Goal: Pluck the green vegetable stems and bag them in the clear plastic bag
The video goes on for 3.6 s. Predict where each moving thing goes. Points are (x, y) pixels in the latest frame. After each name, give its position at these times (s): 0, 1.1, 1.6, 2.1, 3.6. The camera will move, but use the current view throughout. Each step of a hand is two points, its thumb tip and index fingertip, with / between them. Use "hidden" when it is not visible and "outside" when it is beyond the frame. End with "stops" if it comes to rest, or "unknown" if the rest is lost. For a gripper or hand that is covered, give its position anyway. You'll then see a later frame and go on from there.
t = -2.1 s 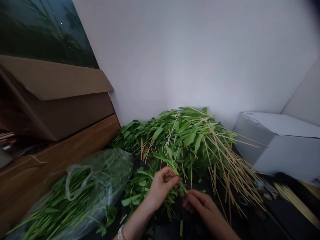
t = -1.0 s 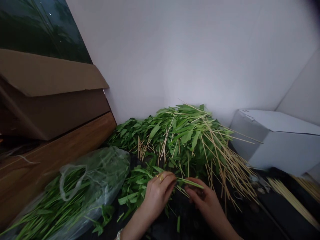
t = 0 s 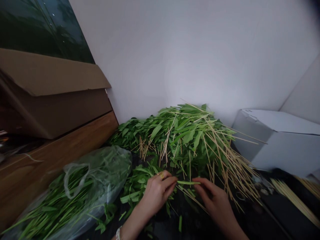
leafy green vegetable stem: (176, 181) (178, 173) (172, 177) (172, 182) hidden
left hand: (174, 183)/(178, 181) (162, 171)/(162, 168) (174, 186)/(178, 179) (176, 187)/(179, 184) (172, 178)/(171, 170)
right hand: (195, 186)/(192, 181) (198, 181)/(192, 184) (193, 185)/(189, 182) (193, 192)/(187, 185) (187, 200)/(187, 205)

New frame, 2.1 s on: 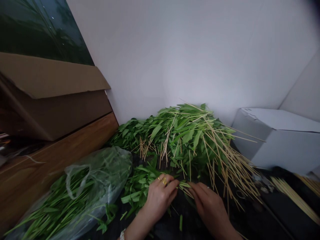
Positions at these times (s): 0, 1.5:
left hand: (176, 186)/(180, 184) (171, 177)/(171, 170)
right hand: (193, 191)/(187, 185) (187, 199)/(187, 204)

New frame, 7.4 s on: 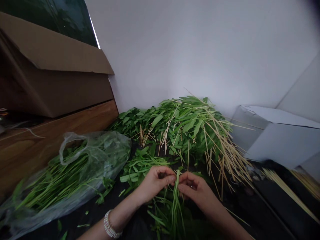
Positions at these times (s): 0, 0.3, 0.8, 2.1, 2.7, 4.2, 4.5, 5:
bunch of leafy green stems: (176, 197) (180, 201) (200, 197) (181, 195) (172, 198) (176, 202) (175, 204) (168, 203)
left hand: (178, 179)/(177, 181) (181, 184)/(177, 185) (174, 210)/(179, 210) (184, 193)/(183, 195) (173, 193)/(175, 192) (179, 190)/(178, 191) (178, 195)/(180, 196) (170, 193)/(171, 191)
right hand: (175, 185)/(179, 186) (175, 190)/(180, 192) (203, 163)/(199, 163) (187, 172)/(188, 176) (189, 172)/(186, 175) (186, 179)/(180, 179) (184, 180)/(179, 180) (186, 185)/(182, 182)

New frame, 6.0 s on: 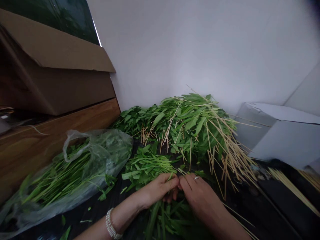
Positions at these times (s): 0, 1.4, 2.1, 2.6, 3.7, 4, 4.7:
bunch of leafy green stems: (163, 205) (152, 190) (156, 195) hidden (161, 200) (163, 200) (164, 205)
left hand: (181, 179)/(179, 190) (165, 164)/(170, 160) (174, 174)/(175, 174) unknown
right hand: (188, 188)/(180, 188) (183, 180)/(186, 182) (184, 189)/(181, 188) (190, 178)/(185, 181) (178, 190)/(177, 194) (180, 188)/(177, 190) (180, 185)/(177, 188)

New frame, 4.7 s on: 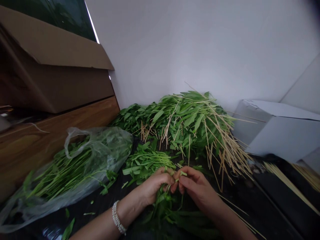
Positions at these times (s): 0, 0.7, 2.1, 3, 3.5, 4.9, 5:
bunch of leafy green stems: (163, 196) (148, 178) (161, 196) (159, 197) (163, 193) (167, 201) (166, 201)
left hand: (172, 184)/(175, 188) (148, 145)/(144, 151) (182, 184)/(181, 171) (171, 181)/(177, 168) (178, 172)/(175, 173) (185, 187)/(186, 190) (183, 186)/(184, 189)
right hand: (179, 177)/(176, 180) (185, 222)/(186, 217) (174, 189)/(179, 193) (188, 181)/(188, 191) (195, 163)/(193, 165) (189, 164)/(193, 170) (188, 164)/(193, 171)

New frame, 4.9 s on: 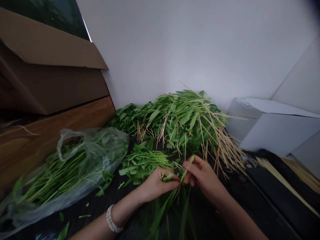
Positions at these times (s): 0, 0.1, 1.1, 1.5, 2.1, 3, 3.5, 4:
bunch of leafy green stems: (162, 199) (162, 199) (155, 192) (158, 194) (158, 195) (147, 164) (150, 160) (150, 160)
left hand: (180, 185)/(181, 187) (179, 184)/(180, 187) (169, 167)/(171, 167) (176, 178)/(176, 178) (174, 181)/(171, 185) (169, 169)/(171, 157) (179, 212)/(176, 185) (175, 202)/(190, 191)
right hand: (184, 162)/(188, 168) (183, 162)/(188, 168) (191, 157)/(191, 168) (181, 170)/(175, 165) (178, 177)/(176, 186) (194, 153)/(191, 160) (196, 151)/(192, 158) (197, 154)/(193, 159)

